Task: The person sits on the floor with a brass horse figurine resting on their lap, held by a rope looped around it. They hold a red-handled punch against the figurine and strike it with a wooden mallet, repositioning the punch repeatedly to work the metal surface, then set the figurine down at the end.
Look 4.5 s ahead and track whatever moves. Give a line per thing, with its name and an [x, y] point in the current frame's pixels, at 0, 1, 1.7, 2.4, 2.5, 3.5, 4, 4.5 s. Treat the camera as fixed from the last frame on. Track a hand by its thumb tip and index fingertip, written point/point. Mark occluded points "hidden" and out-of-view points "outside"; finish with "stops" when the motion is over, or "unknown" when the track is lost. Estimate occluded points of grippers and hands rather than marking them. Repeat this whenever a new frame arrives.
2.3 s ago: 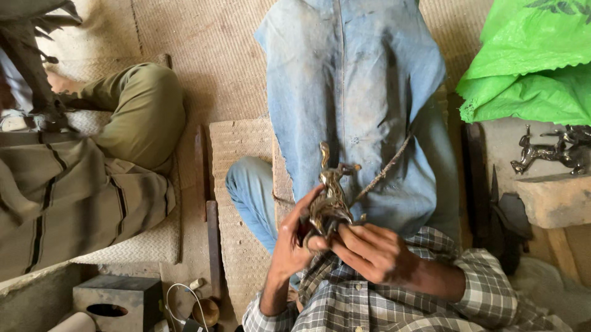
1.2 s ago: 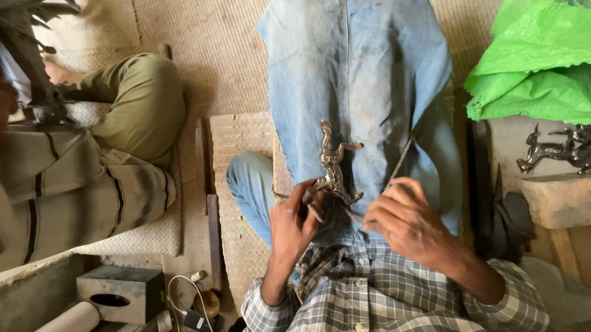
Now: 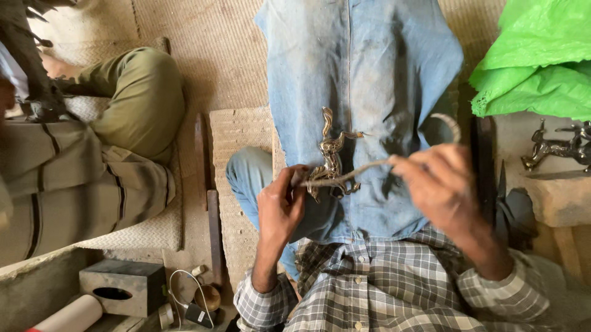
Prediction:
twisted rope: [369, 166] [367, 150] [376, 150] stops
red-handled metal punch: [296, 181] [260, 170] [306, 168] [327, 164] stops
dark wooden mallet: [485, 166] [485, 166] [485, 166] [485, 166] [486, 175] [388, 127] [386, 137] [393, 128]
left hand: [302, 183]/[303, 169] [264, 177]/[263, 167] [320, 176]/[304, 158] [337, 171]/[323, 149] [337, 171]/[323, 149] [341, 169]/[331, 151] [342, 170]/[333, 152] [339, 169]/[332, 145]
right hand: [400, 172]/[396, 165] [444, 71]/[431, 68] [472, 183]/[479, 158] [481, 194]/[495, 174] [483, 197]/[492, 178] [433, 158]/[410, 118] [449, 149]/[403, 117] [444, 163]/[413, 115]

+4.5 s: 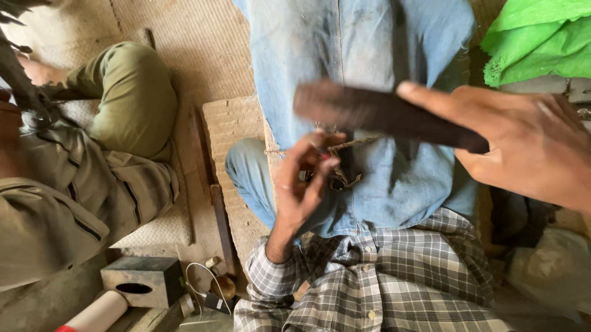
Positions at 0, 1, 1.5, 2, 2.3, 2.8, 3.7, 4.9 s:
red-handled metal punch: [325, 156] [332, 157] [330, 157] [329, 159] [325, 152] [314, 157] [314, 156] [309, 156]
dark wooden mallet: [390, 114] [401, 128] [422, 102] [399, 130] [417, 127] [393, 120] [373, 106] [373, 68]
left hand: [335, 161]/[324, 136] [338, 163]/[337, 136] [337, 166]/[335, 135] [337, 168]/[337, 137] [330, 163]/[324, 127] [321, 161]/[306, 134] [321, 163]/[308, 138] [319, 161]/[303, 134]
right hand: [453, 146]/[414, 95] [474, 142]/[424, 103] [470, 142]/[460, 97] [468, 148]/[424, 104] [443, 153]/[446, 98] [441, 148]/[420, 96] [438, 133]/[386, 94] [436, 116]/[402, 42]

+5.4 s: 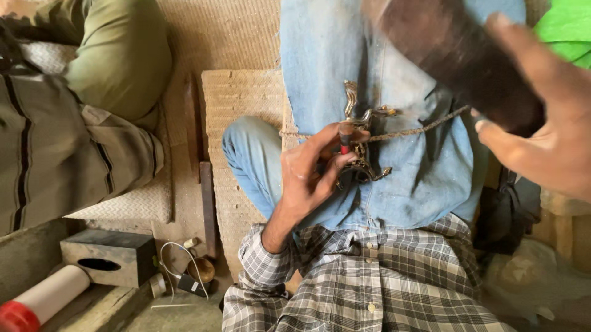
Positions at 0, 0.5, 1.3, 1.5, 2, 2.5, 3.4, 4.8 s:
red-handled metal punch: [345, 146] [349, 145] [353, 145] [335, 148] [275, 129] [277, 123] [347, 133] [351, 142]
dark wooden mallet: [457, 60] [436, 79] [447, 88] [451, 99] [489, 214] [498, 221] [492, 208] [384, 87]
left hand: [350, 153]/[344, 122] [354, 155]/[347, 122] [354, 156]/[351, 121] [338, 152]/[329, 118] [277, 137]/[267, 114] [281, 128]/[275, 108] [359, 143]/[340, 110] [363, 147]/[335, 125]
right hand: [479, 126]/[456, 56] [483, 133]/[453, 72] [499, 140]/[462, 68] [507, 141]/[497, 76] [483, 205]/[487, 183] [492, 98]/[489, 91] [494, 204]/[494, 169] [465, 127]/[450, 66]

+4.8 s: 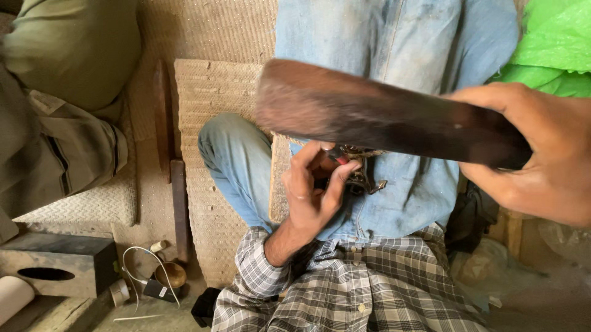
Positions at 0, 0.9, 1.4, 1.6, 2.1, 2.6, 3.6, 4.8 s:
dark wooden mallet: [390, 116] [392, 109] [394, 127] [392, 125] [403, 99] [401, 123] [470, 75] [425, 130]
left hand: [351, 162]/[325, 140] [350, 163]/[327, 142] [350, 159]/[327, 140] [350, 161]/[327, 136] [352, 161]/[335, 133] [353, 160]/[341, 132] [352, 163]/[344, 138] [356, 164]/[350, 137]
right hand: [455, 154]/[450, 96] [461, 137]/[411, 90] [487, 134]/[415, 94] [490, 135]/[416, 95] [480, 147]/[420, 92] [481, 146]/[415, 95] [493, 145]/[444, 84] [500, 151]/[454, 99]

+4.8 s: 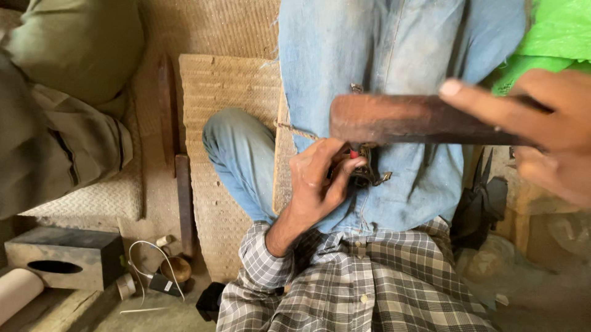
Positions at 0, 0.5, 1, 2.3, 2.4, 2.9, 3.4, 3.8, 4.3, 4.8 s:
twisted rope: [300, 132] [300, 132] [300, 132] [300, 132] [300, 132] [300, 132] [300, 132] [300, 132] [388, 144] [396, 165]
red-handled metal punch: [354, 152] [333, 143] [385, 149] [389, 152] [391, 150] [387, 151] [389, 150] [371, 150] [304, 129] [298, 142]
dark wooden mallet: [432, 120] [458, 100] [524, 173] [481, 135] [553, 126] [479, 129] [531, 133] [491, 137] [439, 88] [446, 97]
left hand: [361, 155]/[355, 127] [345, 151]/[335, 123] [382, 157]/[398, 123] [379, 159]/[406, 133] [380, 158]/[407, 132] [380, 157]/[405, 130] [376, 159]/[403, 131] [366, 159]/[381, 137] [294, 145]/[301, 120] [295, 154]/[302, 128]
right hand: [510, 142]/[462, 89] [505, 148]/[497, 83] [468, 187]/[488, 177] [521, 191]/[529, 166] [507, 191]/[508, 172] [510, 168]/[515, 172] [519, 181]/[527, 136] [498, 179]/[533, 125] [427, 145]/[450, 107] [431, 152]/[454, 123]

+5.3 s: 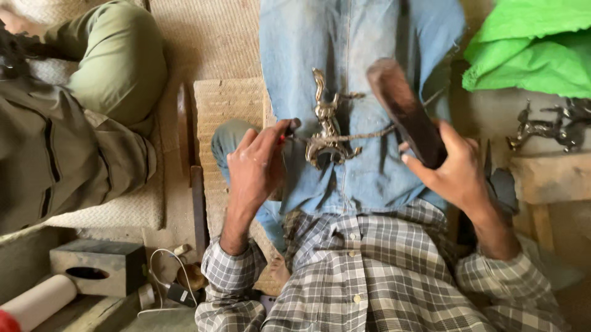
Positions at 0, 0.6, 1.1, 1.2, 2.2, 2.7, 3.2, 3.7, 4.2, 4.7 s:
twisted rope: [360, 136] [370, 123] [385, 100] stops
red-handled metal punch: [285, 135] [302, 126] [320, 118] [334, 116] [361, 111] [361, 113] [361, 113] [359, 120] [355, 118] [355, 116]
dark wooden mallet: [406, 113] [426, 105] [503, 138] [502, 145] [502, 148] [462, 83] [436, 109] [433, 122] [465, 114] [488, 143]
left hand: [279, 145]/[286, 121] [295, 129]/[306, 115] [326, 130]/[325, 100] [339, 129]/[339, 96] [359, 128]/[369, 85] [354, 129]/[369, 89] [341, 125]/[371, 87] [334, 131]/[370, 95] [342, 126]/[364, 96] [355, 127]/[367, 94]
right hand: [407, 157]/[421, 129] [412, 145]/[427, 122] [448, 145]/[484, 127] [451, 152]/[484, 133] [471, 154]/[482, 139] [448, 140]/[461, 91] [451, 145]/[463, 95] [468, 147]/[472, 109] [464, 153]/[483, 112] [446, 169]/[475, 154]

